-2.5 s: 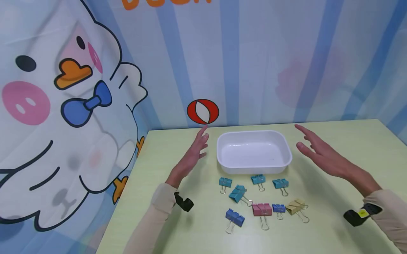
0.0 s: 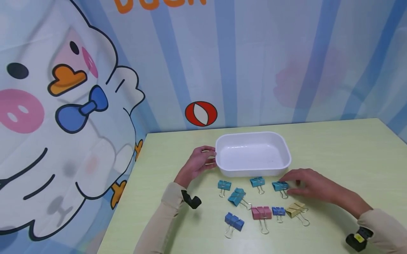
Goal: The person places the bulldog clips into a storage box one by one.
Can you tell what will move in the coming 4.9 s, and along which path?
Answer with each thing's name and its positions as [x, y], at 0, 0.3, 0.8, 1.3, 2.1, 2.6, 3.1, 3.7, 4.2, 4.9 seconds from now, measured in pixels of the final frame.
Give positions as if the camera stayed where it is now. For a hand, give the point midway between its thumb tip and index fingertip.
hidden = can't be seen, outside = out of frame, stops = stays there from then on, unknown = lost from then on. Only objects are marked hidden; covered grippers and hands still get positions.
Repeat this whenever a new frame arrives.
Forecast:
small teal binder clip: [280, 186] [281, 187] [282, 180] [264, 151] [240, 162] stops
yellow binder clip: [295, 210] [295, 210] [295, 210] [295, 210] [295, 210] [295, 210] [295, 210] [294, 210] [294, 207] [291, 163]
right hand: [276, 183] [276, 183] [276, 177] [261, 152] [254, 140] [265, 154] [283, 191] [282, 207] [283, 202] [278, 165]

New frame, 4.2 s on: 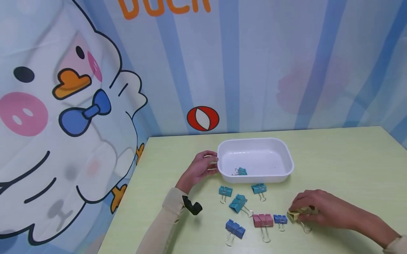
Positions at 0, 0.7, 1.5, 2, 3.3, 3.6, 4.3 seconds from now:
yellow binder clip: [296, 214] [293, 170] [266, 143] [267, 170] stops
small blue binder clip: [280, 219] [280, 219] [280, 219] [280, 219] [280, 219] [280, 218] [277, 197]
right hand: [284, 210] [280, 172] [259, 140] [263, 150] [272, 214] [271, 214] [271, 195]

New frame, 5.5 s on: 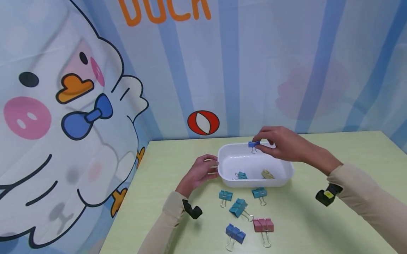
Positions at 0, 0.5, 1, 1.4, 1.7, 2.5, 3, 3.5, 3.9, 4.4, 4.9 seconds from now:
small blue binder clip: [254, 144] [253, 170] stops
large pink binder clip: [263, 225] [263, 225] [263, 225] [263, 225] [263, 225] [262, 225] [260, 208] [259, 175] [260, 150] [264, 135] [264, 161]
right hand: [251, 147] [250, 145] [249, 169] [253, 197] [255, 213] [255, 220] [256, 206] [257, 176] [258, 152] [261, 137] [262, 133]

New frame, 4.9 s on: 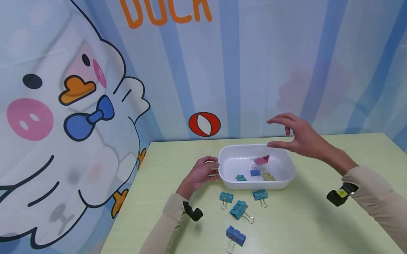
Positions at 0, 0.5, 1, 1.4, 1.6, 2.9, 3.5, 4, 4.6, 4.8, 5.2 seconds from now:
small teal binder clip: [260, 195] [260, 195] [260, 195] [260, 195] [259, 196] [257, 193] [259, 164] [256, 144] [264, 176] stops
right hand: [263, 135] [256, 154] [252, 189] [254, 195] [254, 196] [255, 193] [257, 170] [254, 144] [248, 154] [245, 167] [240, 194]

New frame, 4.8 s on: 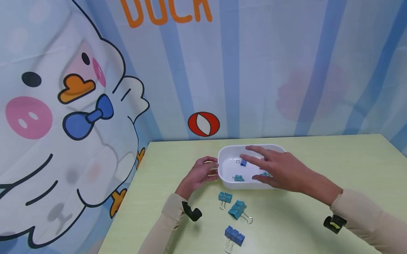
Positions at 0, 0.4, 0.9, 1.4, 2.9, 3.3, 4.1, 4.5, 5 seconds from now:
large teal binder clip: [237, 210] [237, 210] [237, 211] [236, 211] [239, 181] [240, 162] [242, 173] stops
right hand: [244, 167] [238, 194] [235, 206] [234, 205] [238, 180] [238, 163] [240, 152] [232, 169] [231, 208]

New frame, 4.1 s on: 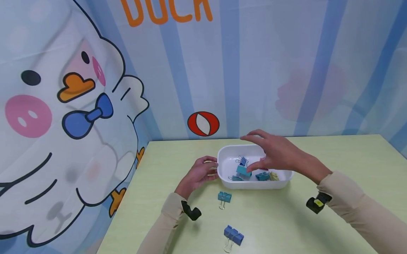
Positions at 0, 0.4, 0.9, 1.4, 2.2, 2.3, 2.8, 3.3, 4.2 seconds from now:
large blue binder clip: [234, 235] [234, 235] [234, 235] [234, 235] [232, 226] [232, 223] [234, 186] [252, 136] [257, 167]
right hand: [240, 152] [231, 168] [230, 207] [230, 228] [232, 221] [233, 218] [235, 186] [252, 141] [247, 145]

